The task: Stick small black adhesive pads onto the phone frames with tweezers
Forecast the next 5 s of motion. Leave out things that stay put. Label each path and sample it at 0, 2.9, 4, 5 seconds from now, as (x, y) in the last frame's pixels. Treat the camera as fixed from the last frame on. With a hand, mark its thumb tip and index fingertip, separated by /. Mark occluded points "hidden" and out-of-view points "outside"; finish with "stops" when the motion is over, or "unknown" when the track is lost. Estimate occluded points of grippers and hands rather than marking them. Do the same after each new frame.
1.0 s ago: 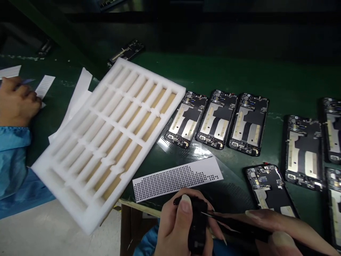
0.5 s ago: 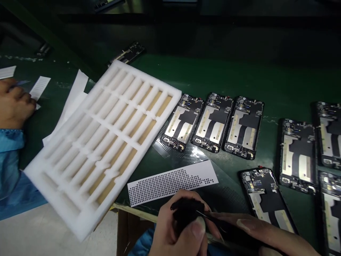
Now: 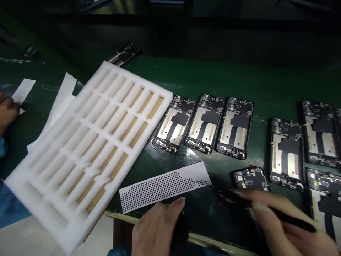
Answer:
black tweezers: (264, 208) (286, 227) (240, 195) (286, 182)
small black plastic cover: (180, 233) (176, 218) hidden hidden
left hand: (176, 223)/(187, 201) (187, 218)/(184, 189) (167, 213)/(193, 188) unknown
right hand: (247, 206)/(235, 198) (271, 219)/(251, 213) (226, 191)/(213, 193) (282, 175)/(261, 182)

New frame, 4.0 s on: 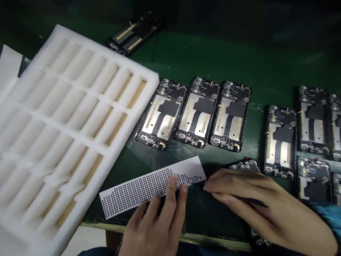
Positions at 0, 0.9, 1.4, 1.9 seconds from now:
black tweezers: (237, 196) (281, 175) (293, 199) hidden
right hand: (221, 192)/(206, 194) (278, 168)/(255, 175) (276, 191)/(267, 187) outside

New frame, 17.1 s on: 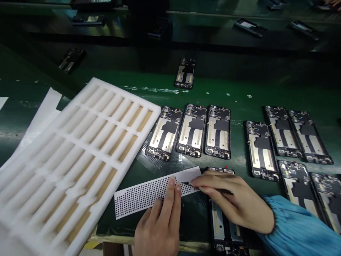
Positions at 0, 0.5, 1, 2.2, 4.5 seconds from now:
black tweezers: (208, 188) (253, 179) (230, 190) (211, 183) (236, 209)
right hand: (203, 186)/(189, 187) (254, 176)/(235, 182) (225, 186)/(214, 184) (212, 182)/(199, 180) (237, 205)/(222, 204)

